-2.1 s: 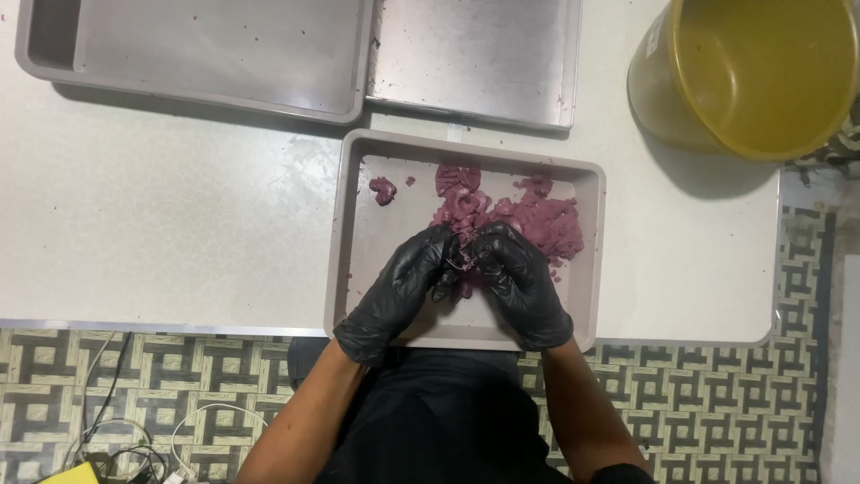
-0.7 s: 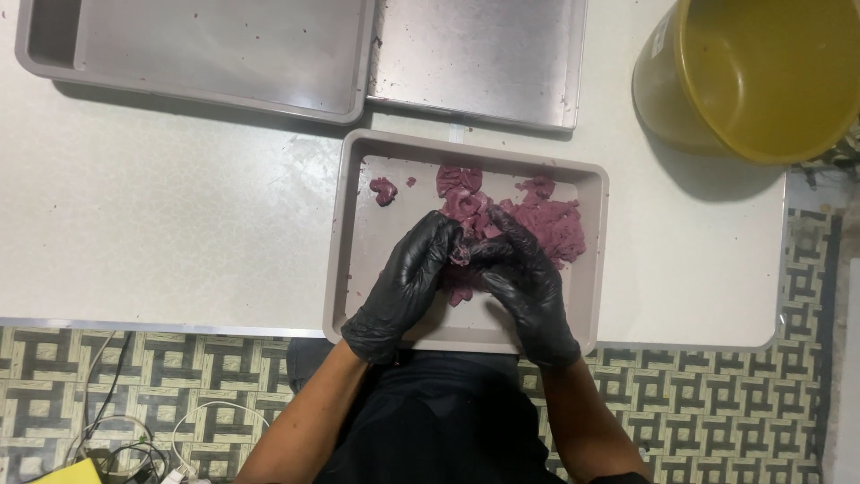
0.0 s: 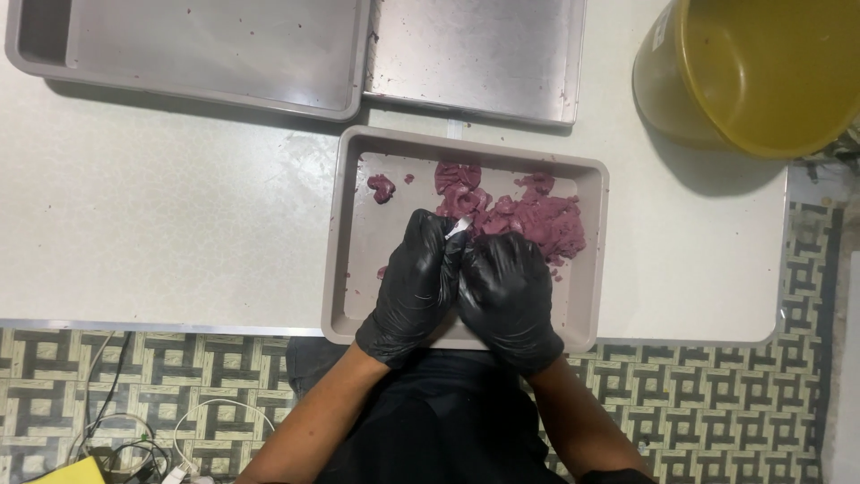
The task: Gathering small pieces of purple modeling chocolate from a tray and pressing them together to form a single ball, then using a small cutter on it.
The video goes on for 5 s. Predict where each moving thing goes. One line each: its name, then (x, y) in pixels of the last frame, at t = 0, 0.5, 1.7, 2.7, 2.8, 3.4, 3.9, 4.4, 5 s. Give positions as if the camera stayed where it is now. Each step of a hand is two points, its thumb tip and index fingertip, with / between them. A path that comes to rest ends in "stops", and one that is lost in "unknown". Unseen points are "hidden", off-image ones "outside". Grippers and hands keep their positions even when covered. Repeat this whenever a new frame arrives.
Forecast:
purple modeling chocolate: (504, 215) (504, 215) (504, 215) (504, 215) (504, 215) (504, 215) (504, 215) (504, 215) (444, 228)
small metal cutter: (458, 229) (424, 215) (461, 252) (451, 270) (453, 274) (355, 236) (354, 232) (367, 231) (368, 229)
left hand: (467, 239)/(460, 226) (410, 207)/(417, 233) (460, 267)/(461, 275) (439, 272)/(429, 279) (442, 272)/(436, 284) (344, 243)/(359, 257) (355, 231)/(365, 236) (369, 231)/(374, 238) (367, 230)/(373, 231)
right hand: (458, 259)/(458, 244) (458, 245)/(480, 242) (498, 247)/(488, 238) (489, 222)/(478, 206) (473, 230)/(456, 210) (405, 214)/(400, 204) (382, 254)/(401, 253) (447, 250)/(453, 239) (458, 233)/(460, 213)

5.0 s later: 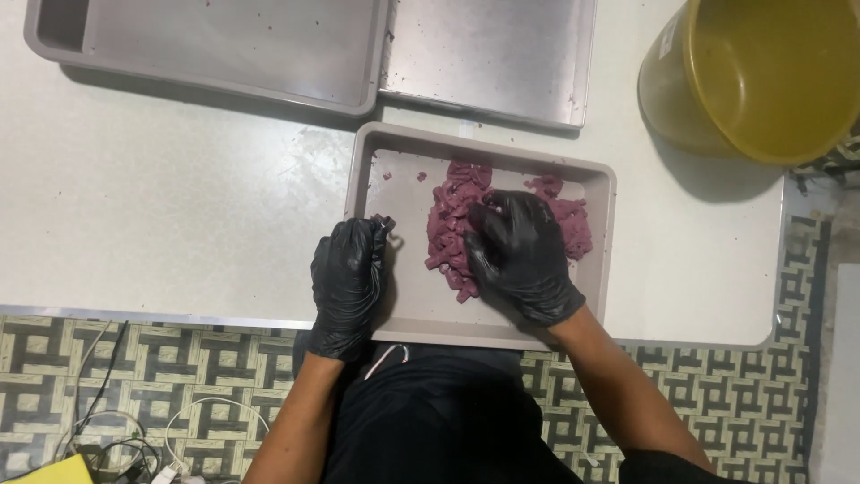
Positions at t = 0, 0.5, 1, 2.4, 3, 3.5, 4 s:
purple modeling chocolate: (460, 226) (524, 212) (523, 204) (542, 199) (536, 213) (517, 228) (507, 238)
left hand: (385, 225)/(391, 226) (391, 236)/(394, 240) (378, 240)/(386, 239) (396, 234)/(395, 242) (402, 229)/(399, 238) stops
right hand: (472, 232)/(474, 212) (412, 203)/(443, 157) (396, 216)/(403, 172) (514, 236)/(521, 170) (497, 274)/(491, 246) (495, 278)/(491, 191) (491, 255)/(499, 227)

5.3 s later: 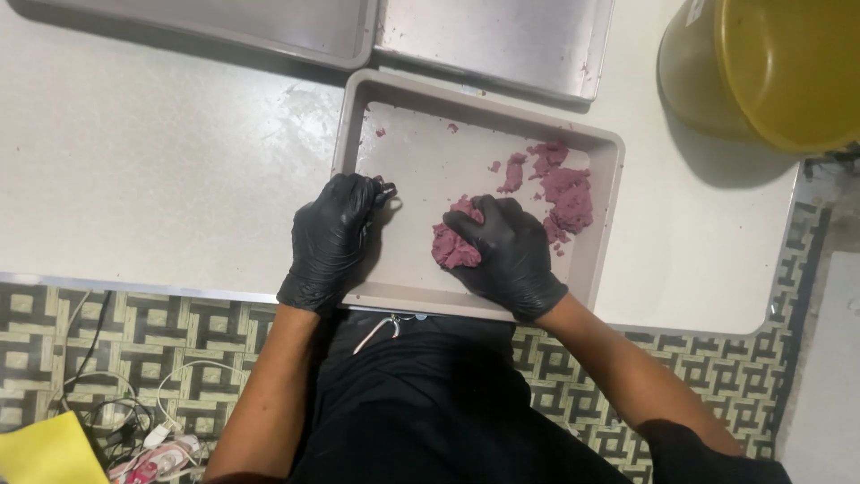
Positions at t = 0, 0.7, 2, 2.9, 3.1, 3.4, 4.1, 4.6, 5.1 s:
purple modeling chocolate: (464, 235) (484, 222) (565, 173) (493, 240) (500, 237) (484, 259) (491, 242) (480, 255) (432, 300)
small metal cutter: (388, 191) (393, 192) (386, 194) (389, 204) (389, 200) (380, 201) (384, 125) (381, 119) (380, 114)
beige plastic tray: (470, 198) (473, 202) (467, 205) (468, 228) (466, 226) (450, 246) (459, 227) (452, 237) (439, 238)
left hand: (383, 196)/(387, 199) (392, 200)/(389, 203) (385, 201)/(387, 202) (385, 215)/(381, 217) (385, 213)/(379, 214) (376, 216)/(375, 212) (390, 122)/(381, 122) (380, 115)/(374, 128) (370, 113)/(363, 116)
right hand: (451, 265)/(449, 223) (480, 228)/(501, 196) (483, 224)/(490, 176) (467, 272)/(481, 200) (472, 257)/(527, 179) (458, 277)/(499, 213) (512, 201)/(536, 179) (461, 267)/(492, 195) (405, 335)/(431, 270)

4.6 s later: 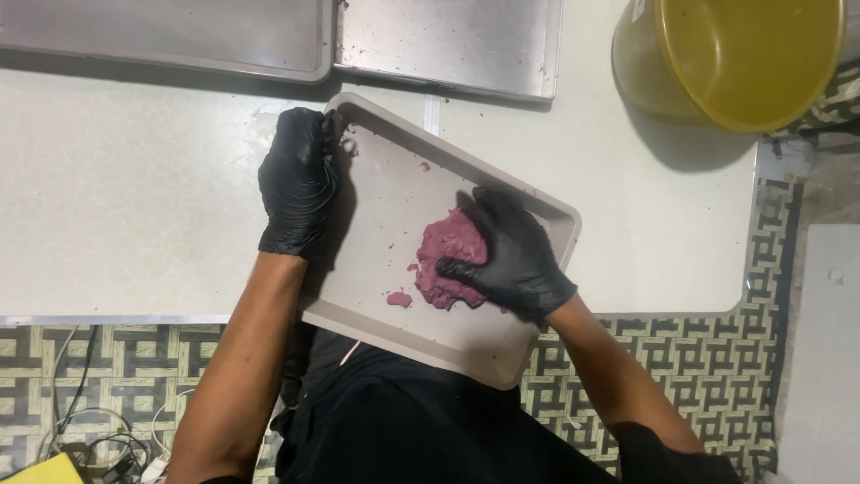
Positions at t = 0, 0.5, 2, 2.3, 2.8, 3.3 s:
purple modeling chocolate: (451, 255) (410, 303) (424, 269) (415, 276) (370, 288) (458, 202)
small metal cutter: (341, 132) (339, 127) (353, 114) stops
left hand: (339, 128)/(335, 141) (330, 127)/(323, 130) (355, 124)/(341, 117) (356, 125)/(346, 111) (354, 127)/(344, 104) (358, 123)/(338, 107)
right hand: (433, 269)/(459, 196) (385, 340)/(406, 274) (395, 302)/(398, 246) (401, 299)/(404, 254) (353, 301)/(341, 285) (447, 193)/(461, 155)

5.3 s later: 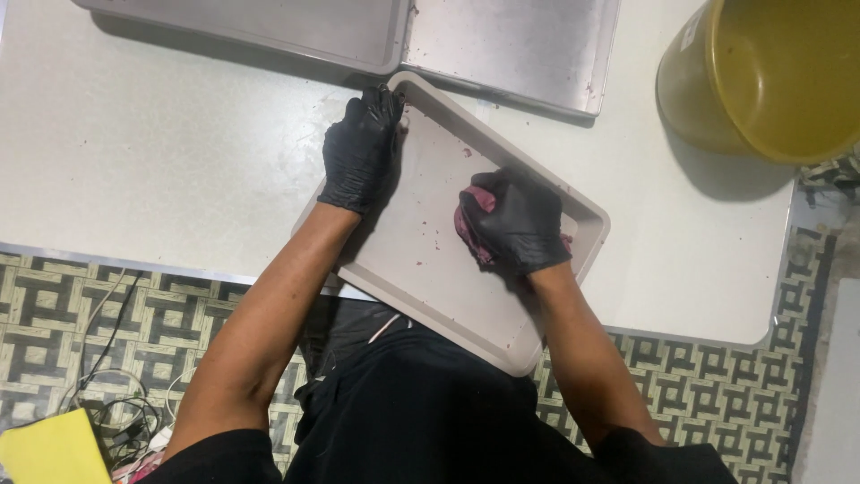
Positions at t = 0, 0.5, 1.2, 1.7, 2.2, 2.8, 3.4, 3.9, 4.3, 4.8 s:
purple modeling chocolate: (476, 222) (486, 266) (485, 258) (494, 258) (465, 278) (503, 256) (509, 263) (466, 292) (501, 233) (496, 232)
left hand: (395, 117)/(398, 81) (396, 120)/(388, 98) (400, 125)/(388, 102) (394, 121)/(388, 104) (393, 119)/(386, 93) (398, 122)/(385, 100) stops
right hand: (531, 219)/(489, 213) (458, 292)/(469, 252) (490, 238)/(510, 232) (527, 237)/(524, 220) (453, 299)/(453, 255) (488, 273)/(502, 234) (497, 275)/(551, 220) (444, 307)/(488, 255) (469, 251)/(534, 209) (471, 266)/(512, 179)

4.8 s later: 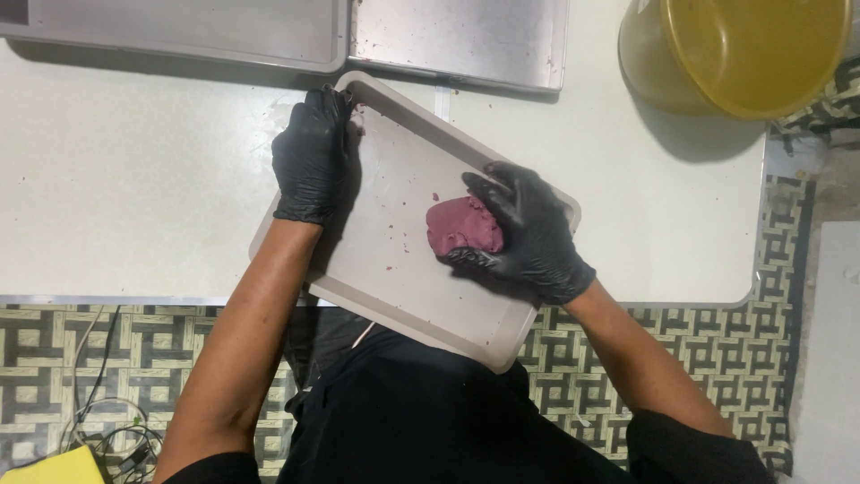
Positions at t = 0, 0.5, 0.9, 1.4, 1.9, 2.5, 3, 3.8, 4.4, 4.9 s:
purple modeling chocolate: (464, 229) (448, 255) (431, 255) (488, 216) (456, 219) (457, 256) (439, 290) (498, 222) (482, 257) (480, 264)
small metal cutter: (345, 100) (346, 106) (342, 104) (342, 100) (339, 99) (359, 106) (358, 112) (347, 98) (342, 100) (333, 98)
beige plastic tray: (417, 222) (421, 227) (422, 226) (418, 224) (415, 225) (432, 233) (431, 237) (425, 218) (421, 225) (429, 218)
left hand: (348, 117)/(338, 105) (346, 122)/(339, 113) (346, 122)/(339, 110) (350, 129)/(344, 103) (348, 124)/(337, 114) (372, 141)/(359, 125) (371, 144)/(356, 127) (359, 133)/(346, 120) (360, 140)/(344, 121) (348, 132)/(335, 122)
right hand: (441, 267)/(470, 174) (411, 302)/(427, 237) (415, 297)/(410, 217) (475, 237)/(487, 172) (429, 244)/(458, 158) (435, 268)/(443, 215) (421, 308)/(433, 261) (496, 214)/(516, 188) (461, 279)/(496, 211) (457, 301)/(480, 224)

